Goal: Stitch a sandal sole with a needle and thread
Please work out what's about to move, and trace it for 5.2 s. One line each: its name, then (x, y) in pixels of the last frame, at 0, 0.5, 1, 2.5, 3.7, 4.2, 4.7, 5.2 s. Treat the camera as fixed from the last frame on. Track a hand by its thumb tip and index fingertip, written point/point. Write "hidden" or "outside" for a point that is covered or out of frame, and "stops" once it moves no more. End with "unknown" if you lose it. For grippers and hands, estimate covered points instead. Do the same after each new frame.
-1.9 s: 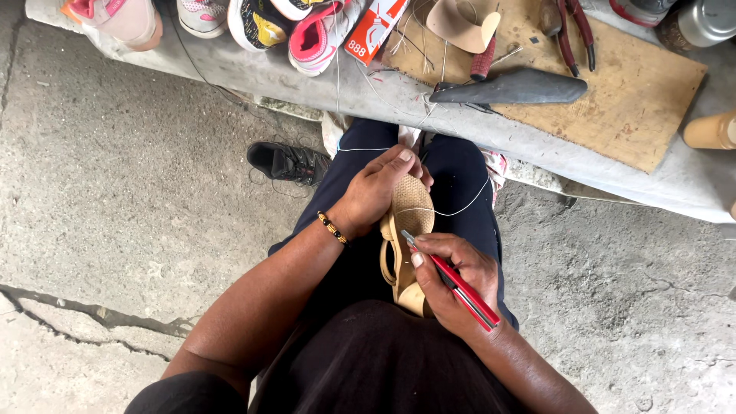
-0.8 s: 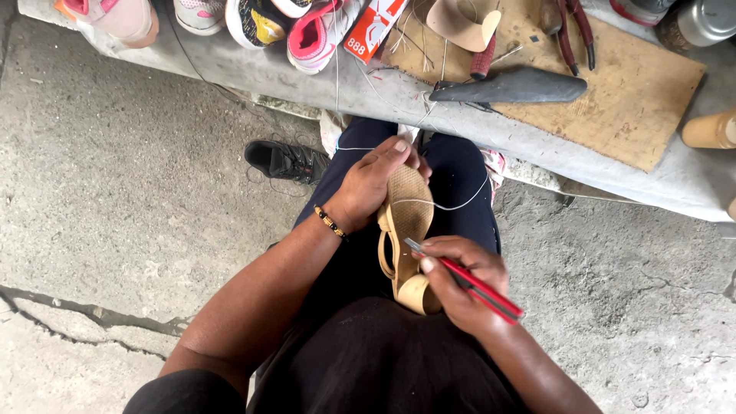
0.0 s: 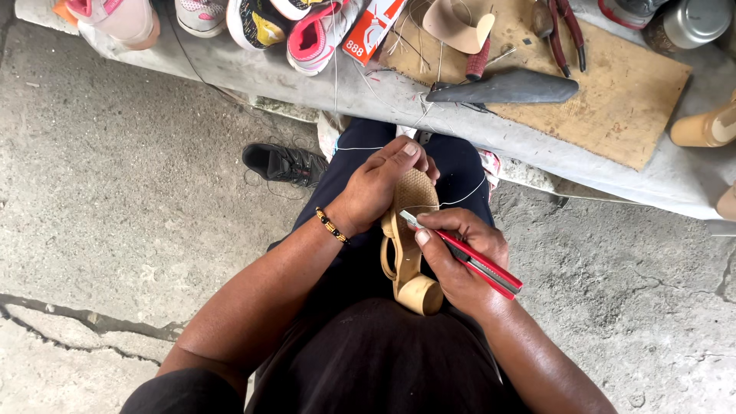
red utility knife: (467, 256) (460, 276) (479, 278) (460, 287) (451, 282) (447, 284) (445, 285) (470, 258)
left hand: (418, 146)/(429, 166) (413, 148)/(422, 169) (406, 142)/(416, 163) (419, 150)/(427, 169) (401, 149)/(409, 167) (401, 148)/(409, 166) (398, 149)/(405, 166) (400, 143)/(410, 162)
right hand: (423, 227)/(424, 215) (417, 250)/(420, 243) (428, 256)/(429, 252) (423, 250)/(423, 242) (413, 253)/(416, 247) (412, 255)/(413, 248) (409, 259)/(410, 251) (426, 235)/(427, 227)

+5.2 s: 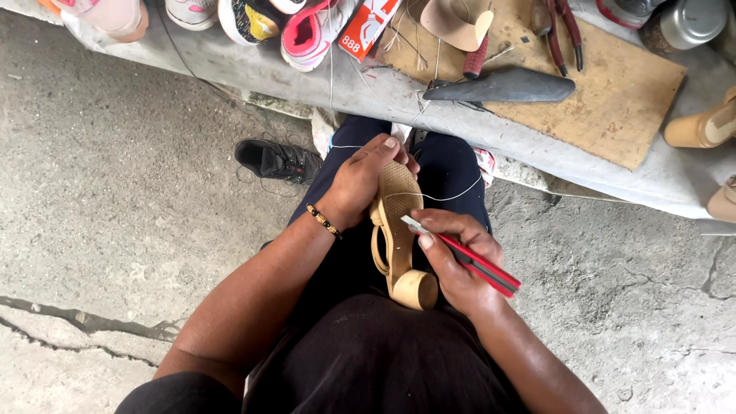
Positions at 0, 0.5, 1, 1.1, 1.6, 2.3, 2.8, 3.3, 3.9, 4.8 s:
tan block-heel sandal: (398, 230) (402, 232) (402, 235) (402, 235) (403, 235) (403, 230) (398, 221) (410, 219) (420, 235) (439, 232)
red utility knife: (467, 258) (464, 247) (460, 258) (458, 261) (466, 270) (552, 215) (531, 133) (540, 83) (541, 56) (541, 56)
left hand: (396, 141)/(406, 159) (407, 140)/(418, 160) (407, 148)/(417, 167) (407, 149)/(417, 168) (410, 149)/(418, 167) (408, 140)/(418, 157) (402, 141)/(412, 152) (415, 140)/(429, 150) (463, 150)/(458, 157) (448, 217)/(442, 193)
right hand: (422, 234)/(423, 226) (419, 221)/(423, 211) (411, 230)/(413, 221) (413, 237)/(415, 228) (420, 248)/(420, 239) (511, 178)/(507, 176) (539, 138)/(542, 129) (543, 101)/(560, 85) (504, 150)/(506, 140) (502, 250)/(489, 216)

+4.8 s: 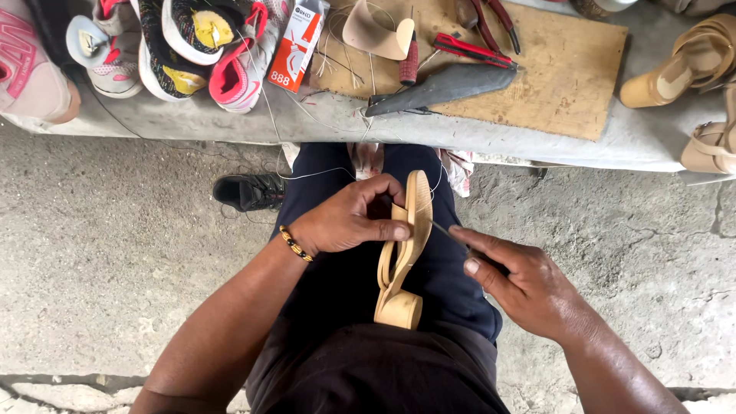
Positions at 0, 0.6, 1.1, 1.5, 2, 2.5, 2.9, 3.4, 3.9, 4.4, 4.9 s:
tan block-heel sandal: (406, 248) (407, 248) (417, 252) (420, 245) (424, 247) (424, 251) (424, 251) (426, 256) (423, 255) stops
wooden-handled stitching awl: (469, 250) (465, 251) (482, 240) (475, 236) (479, 228) (475, 232) hidden hidden hidden hidden hidden
white thread: (328, 171) (328, 171) (328, 171) (328, 171) (337, 194) (322, 200) (336, 205) (339, 203) (339, 202) (326, 195) (331, 206)
left hand: (410, 233)/(403, 208) (407, 235)/(400, 216) (434, 243)/(419, 220) (440, 241)/(423, 216) (415, 246)/(407, 222) (411, 229)/(417, 226) (428, 229)/(433, 228) (430, 233)/(432, 230) (422, 237)/(429, 232) (390, 226)/(400, 227) (417, 239)/(429, 236)
right hand: (468, 257)/(451, 223) (461, 264)/(444, 235) (502, 259)/(465, 230) (486, 250)/(451, 227) (494, 242)/(470, 220) (479, 233)/(461, 227) (461, 233)/(456, 229) (455, 235)/(460, 242) (456, 230)/(453, 239) (452, 233)/(452, 237) (455, 229)/(448, 235)

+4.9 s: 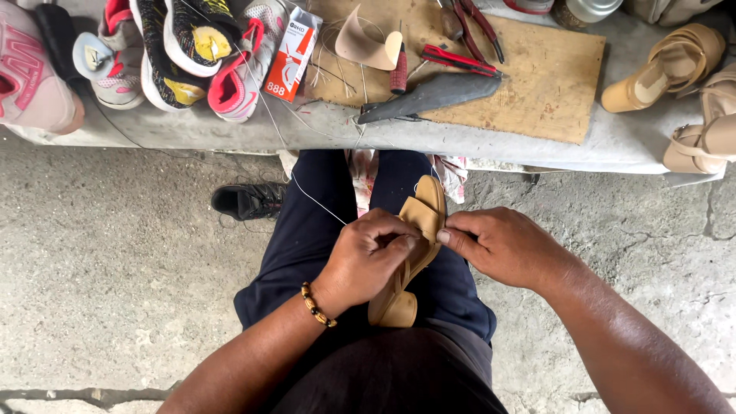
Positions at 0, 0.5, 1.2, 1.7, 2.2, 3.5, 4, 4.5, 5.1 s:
tan block-heel sandal: (412, 253) (413, 253) (413, 252) (409, 256) (412, 252) (414, 243) (404, 244) (393, 243) (395, 239)
wooden-handled stitching awl: hidden hidden hidden hidden hidden hidden hidden (430, 224) (443, 218)
white thread: (325, 208) (327, 206) (323, 204) (327, 197) (327, 202) (330, 206) (332, 199) (338, 200) (315, 198)
left hand: (409, 238)/(419, 235) (412, 229)/(416, 221) (408, 231)/(408, 225) (418, 235)/(423, 239) (417, 235)/(420, 233) (431, 248)/(409, 229) (409, 227)/(404, 228) (284, 188)/(273, 191) (408, 240)/(394, 182)
right hand: (445, 228)/(439, 235) (443, 232)/(450, 244) (445, 230)/(444, 241) (442, 231)/(447, 239) (444, 228)/(443, 240) (437, 231)/(471, 243) (414, 247)/(436, 240) (401, 233)/(422, 240) (445, 226)/(435, 215)

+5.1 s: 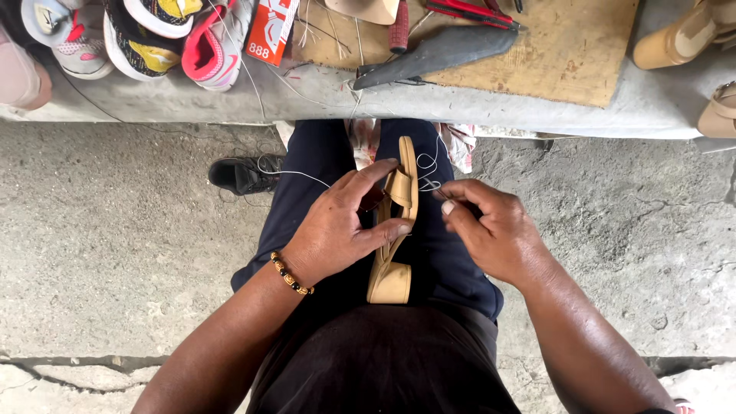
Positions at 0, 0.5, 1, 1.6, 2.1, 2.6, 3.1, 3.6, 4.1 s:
wooden-handled stitching awl: (449, 198) (447, 197) (445, 200) (438, 201) (442, 197) (618, 204) (437, 189) (436, 190) (444, 198)
white thread: (311, 177) (309, 180) (308, 180) (429, 162) (430, 157) (469, 161) (305, 179) (300, 180) (312, 171)
left hand: (410, 224)/(394, 160) (410, 222)/(395, 158) (404, 221)/(394, 159) (402, 224)/(388, 161) (405, 225)/(390, 159) (394, 227)/(387, 166) (399, 226)/(384, 162) (392, 217)/(370, 198) (385, 221)/(378, 220)
right hand: (451, 206)/(439, 194) (446, 198)/(433, 186) (449, 205)/(438, 194) (440, 203)/(426, 192) (443, 198)/(431, 187) (696, 179)/(685, 193) (425, 203)/(426, 193) (399, 204)/(432, 201) (401, 212)/(433, 214)

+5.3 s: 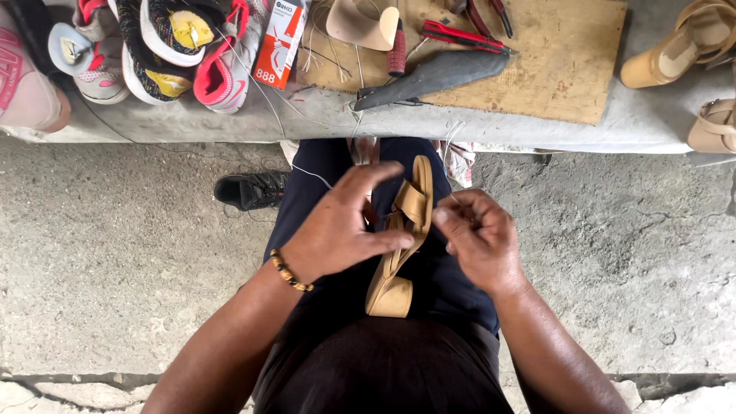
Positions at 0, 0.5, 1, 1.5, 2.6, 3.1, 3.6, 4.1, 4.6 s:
tan block-heel sandal: (404, 236) (397, 241) (387, 239) (387, 238) (392, 240) (394, 239) (405, 242) (408, 235) (409, 224)
wooden-handled stitching awl: (466, 213) (479, 210) (447, 245) (446, 246) (454, 242) (452, 242) (459, 239) (450, 244) hidden
white thread: (319, 178) (436, 205) stops
left hand: (416, 242)/(399, 162) (409, 243)/(393, 209) (393, 234)/(389, 210) (394, 234)/(389, 210) (393, 235)/(392, 215) (397, 237)/(395, 216) (422, 246)/(413, 219) (427, 252)/(413, 224) (428, 244)/(412, 216)
right hand: (438, 210)/(441, 209) (477, 208)/(470, 191) (451, 260)/(433, 228) (438, 248)/(421, 222) (454, 247)/(433, 222) (456, 250)/(433, 228) (483, 249)/(451, 231) (478, 265)/(444, 239) (463, 260)/(435, 234)

